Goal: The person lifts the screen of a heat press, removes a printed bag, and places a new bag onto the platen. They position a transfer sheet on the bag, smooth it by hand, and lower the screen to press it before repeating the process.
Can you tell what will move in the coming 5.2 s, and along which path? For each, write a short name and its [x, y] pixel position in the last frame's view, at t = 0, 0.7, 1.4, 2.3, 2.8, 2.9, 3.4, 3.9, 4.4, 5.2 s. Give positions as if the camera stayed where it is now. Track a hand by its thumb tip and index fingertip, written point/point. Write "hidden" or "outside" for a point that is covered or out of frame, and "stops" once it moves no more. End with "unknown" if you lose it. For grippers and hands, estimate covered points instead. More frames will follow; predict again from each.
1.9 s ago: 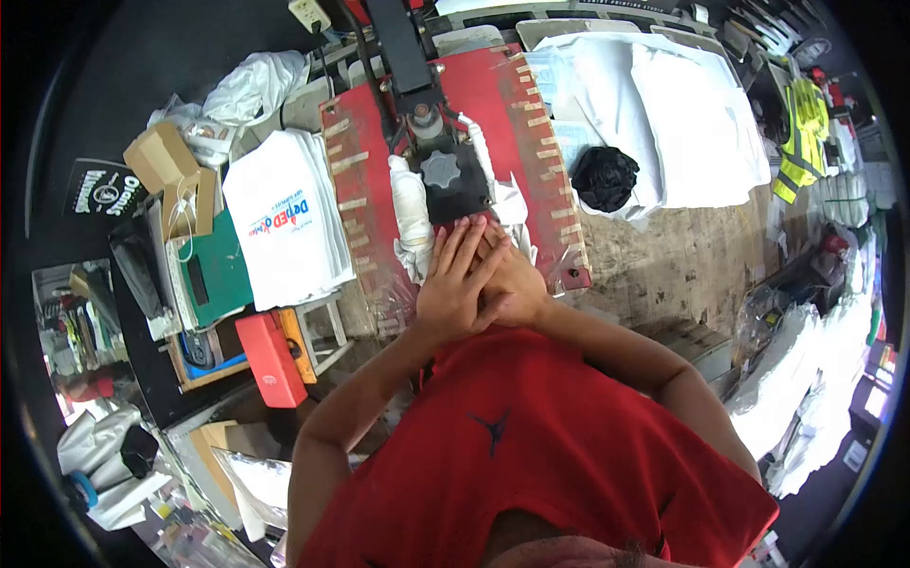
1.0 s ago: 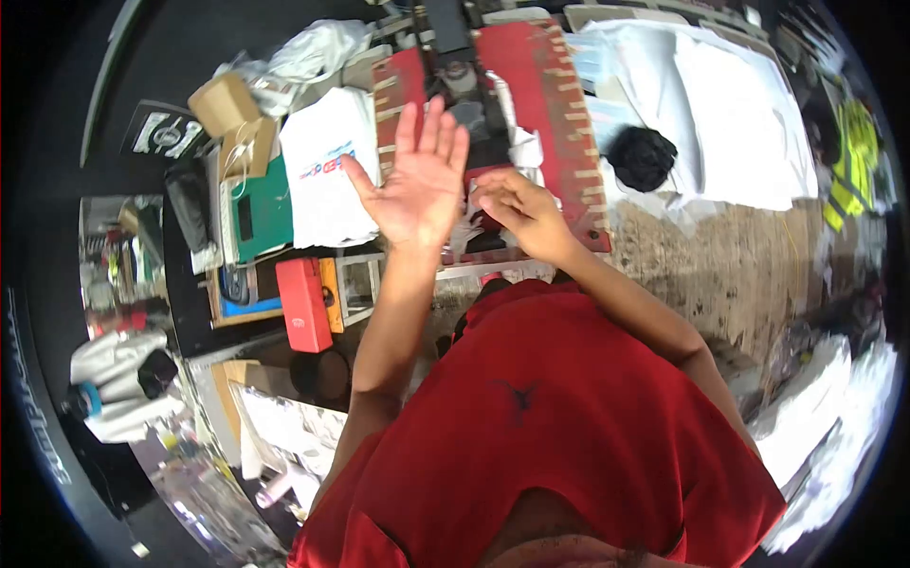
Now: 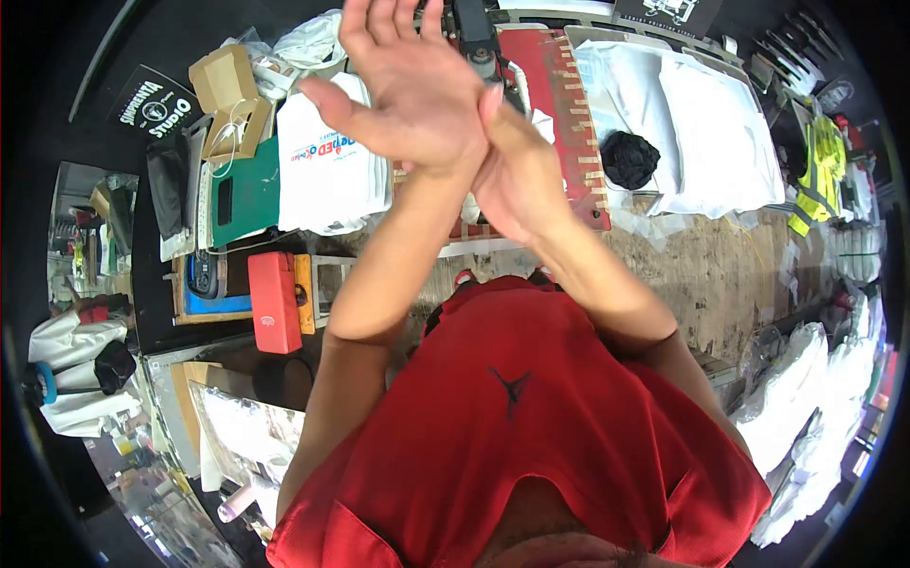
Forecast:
red heat press lid with handle: [529, 121] [529, 121] [505, 130] [520, 140] [521, 115] [512, 119] [424, 72] stops
black cloth: [628, 159] [628, 159] [628, 159] [628, 159] [625, 152] [622, 151] [649, 196] [557, 272] [539, 272] hidden
left hand: [290, 107]/outside [328, 155]/[356, 24] [474, 60]/[459, 65] [490, 92]/[465, 92] [477, 67]/[457, 85] [453, 67]/[432, 62] [423, 306]/[461, 294] [570, 272]/[559, 239] [507, 246]/[511, 223] [505, 251]/[503, 247]
right hand: [501, 83]/[434, 89] [485, 95]/[418, 110] [478, 178]/[495, 185] [468, 233]/[494, 212] [627, 135]/[637, 122] [604, 160]/[628, 137] [676, 189]/[664, 181] [579, 256]/[570, 251] [538, 253]/[537, 236] [524, 162]/[517, 139]

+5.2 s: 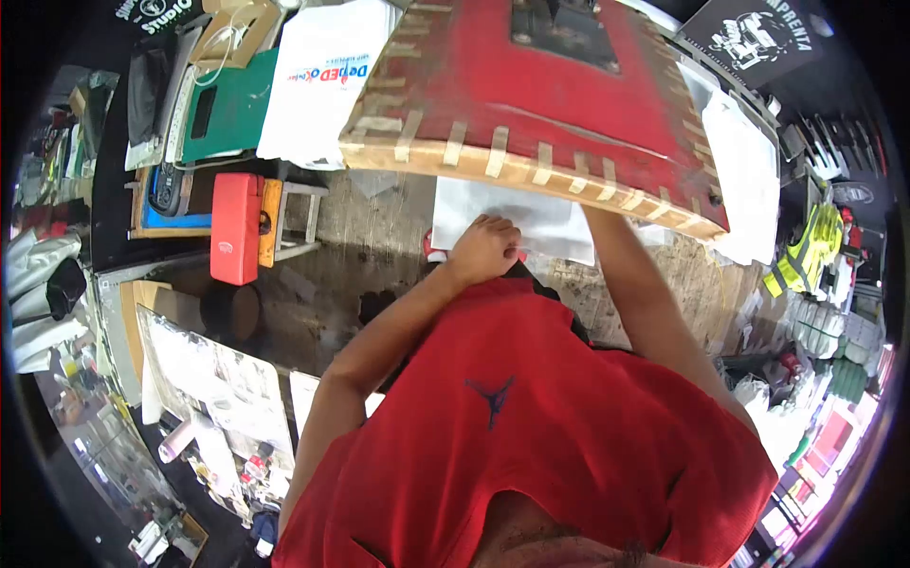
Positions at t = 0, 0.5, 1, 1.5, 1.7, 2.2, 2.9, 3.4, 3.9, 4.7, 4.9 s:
black cloth: hidden hidden [552, 170] [481, 125] [518, 130] [607, 152] [561, 163] [487, 134] [482, 134] [532, 132] [585, 137]
translucent transfer sheet: hidden hidden hidden [522, 134] [522, 134] [522, 134] [522, 134] [522, 134] [522, 134] [521, 133] [558, 136]
left hand: [512, 242]/[511, 238] [528, 248]/[528, 224] [487, 214]/[489, 186] [466, 203]/[461, 188] [464, 198]/[454, 177] [469, 180]/[444, 149] [452, 168]/[447, 151] [447, 167]/[448, 159] [448, 158]/[451, 151] [438, 173]/[440, 161] [440, 188]/[439, 181]
right hand: [555, 151]/[557, 126] [502, 140]/[501, 114] [528, 138]/[531, 120] [445, 119]/[459, 101] [469, 106]/[475, 90] [584, 141]/[589, 121] [541, 167]/[540, 140] [454, 151]/[454, 126] [467, 160]/[461, 125] [511, 130]/[523, 106] [574, 126]/[591, 112]

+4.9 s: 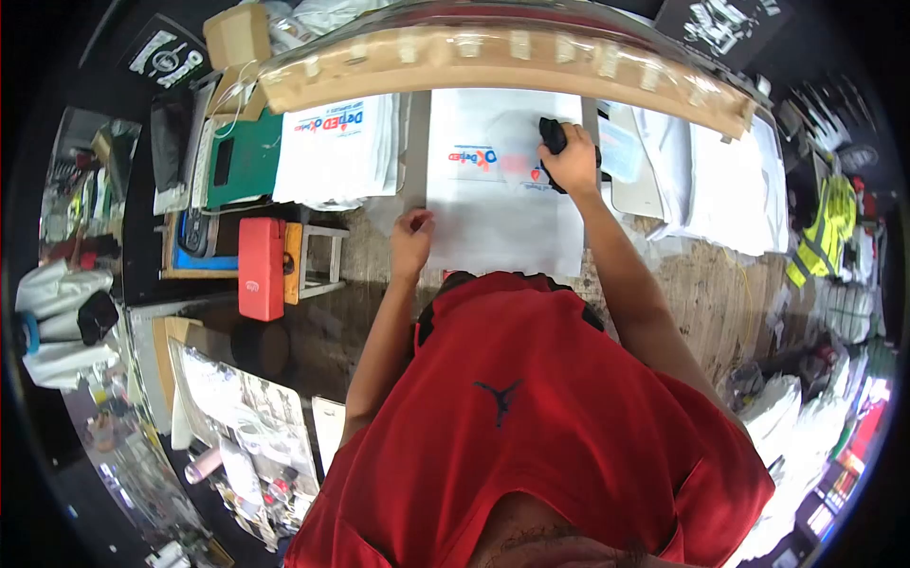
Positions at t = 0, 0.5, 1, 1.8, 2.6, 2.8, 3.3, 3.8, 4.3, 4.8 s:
black cloth: [563, 152] [664, 222] [684, 286] [644, 188] stops
white tote bag: [505, 179] [505, 179] [513, 176] [514, 176] [301, 121] [312, 132] [345, 146] stops
white tote bag: [732, 185] [732, 185] [732, 185] [732, 185] [732, 185] [732, 185] [732, 185] [732, 185] [753, 180] [771, 194]
translucent transfer sheet: [523, 153] [605, 176] [653, 250] hidden hidden hidden hidden hidden hidden hidden
left hand: [429, 217]/[429, 211] [420, 240]/[416, 248] [441, 253]/[446, 250] [461, 245]/[452, 231] [283, 176]/[285, 187] [294, 190]/[299, 197] [307, 209]/[295, 217] [402, 218]/[390, 223] [475, 212]/[469, 208] [595, 239]/[593, 238]
right hand: [544, 142]/[559, 125] [667, 203]/[678, 206] [688, 265]/[699, 270] [604, 239]/[613, 257] [346, 163]/[359, 163] [363, 220]/[370, 220] [632, 219]/[636, 228] [707, 220]/[724, 213] [717, 219]/[717, 217] [755, 237]/[756, 231]

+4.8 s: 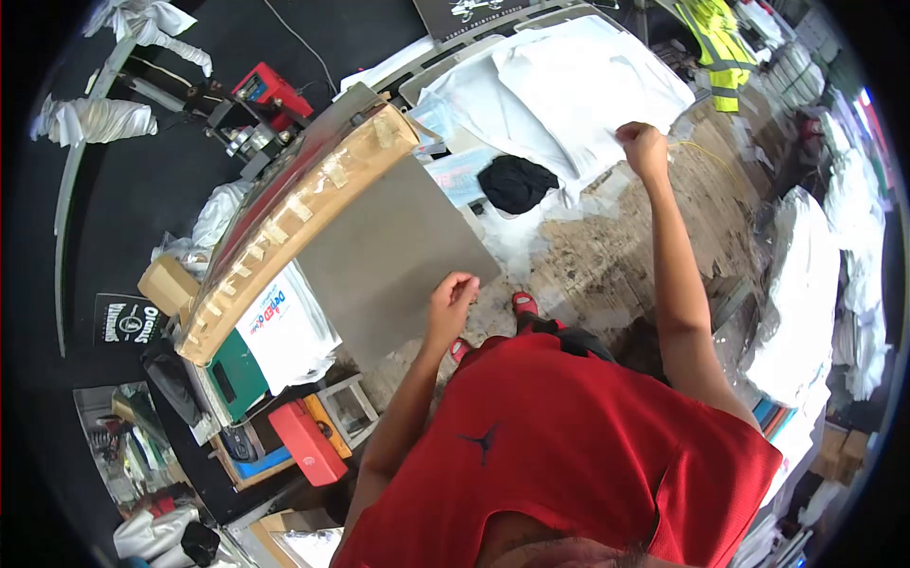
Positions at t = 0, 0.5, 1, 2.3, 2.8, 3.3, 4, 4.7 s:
white tote bag: [594, 88] [487, 263] [373, 274] [380, 274] stops
translucent logo transfer sheet: hidden hidden [442, 192] [442, 192] [458, 181] [460, 196] [387, 261] [380, 256]
left hand: [473, 279]/[474, 278] [466, 273]/[465, 279] [339, 295]/[341, 293] [371, 343]/[365, 351] [443, 302]/[407, 271] unknown
right hand: [624, 134]/[621, 128] [521, 277]/[522, 274] [457, 278]/[466, 279] [462, 268]/[472, 258] [467, 189]/[463, 174] [470, 190]/[465, 185] [404, 225]/[393, 222] [397, 217]/[391, 207]

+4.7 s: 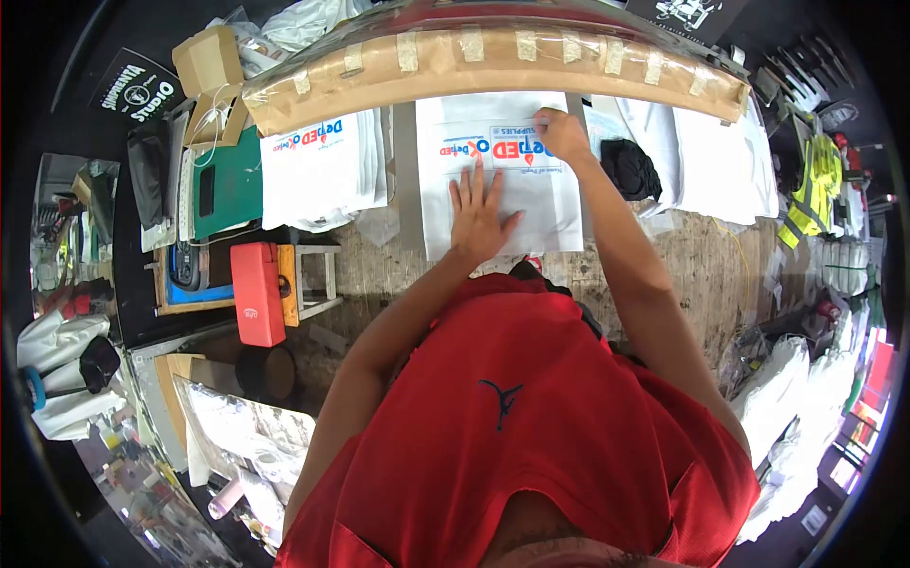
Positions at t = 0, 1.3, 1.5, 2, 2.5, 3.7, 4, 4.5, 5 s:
red heat press lid with handle: [491, 40] [491, 40] [491, 40] hidden hidden [511, 78] [509, 104] [498, 126] [496, 129]

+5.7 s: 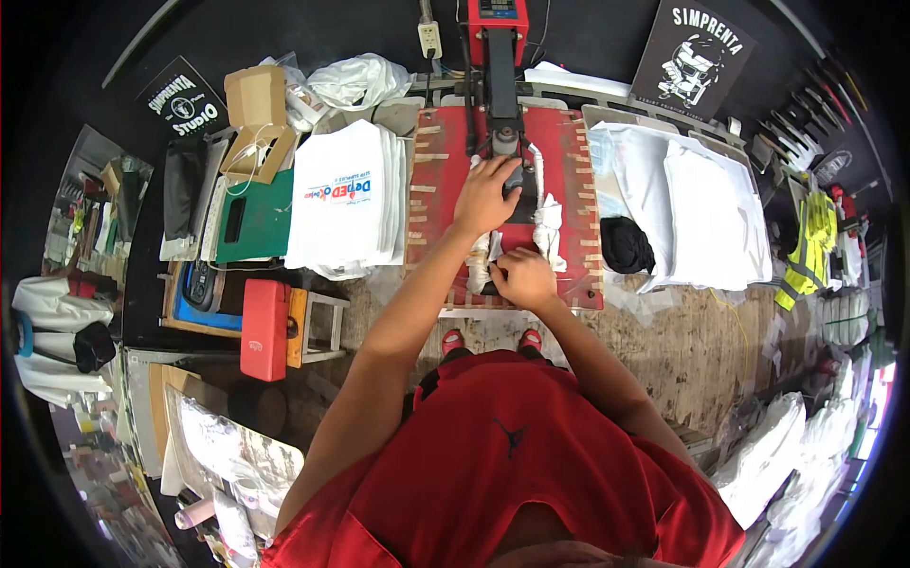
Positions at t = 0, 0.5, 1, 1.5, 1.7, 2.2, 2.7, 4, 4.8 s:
red heat press lid with handle: [505, 202] [510, 201] [513, 196] [510, 197] [509, 198] [510, 200] [519, 220] [530, 202] [530, 202]
black cloth: [627, 244] [627, 244] [627, 244] [627, 244] [627, 244] [627, 244] [627, 244] [608, 337] [548, 324]
left hand: [517, 186]/[518, 157] [518, 186]/[518, 156] [519, 185]/[519, 157] [514, 167]/[476, 142] [514, 167]/[469, 144] [513, 165]/[487, 172] [512, 161]/[488, 175] [623, 354]/[634, 308] [548, 296]/[548, 304]
right hand: [495, 265]/[504, 267] [496, 265]/[505, 268] [493, 270]/[502, 272] [485, 272]/[501, 269] [482, 283]/[498, 270] [478, 298]/[494, 271] [479, 302]/[502, 277] [641, 320]/[632, 316] [555, 332]/[567, 295]

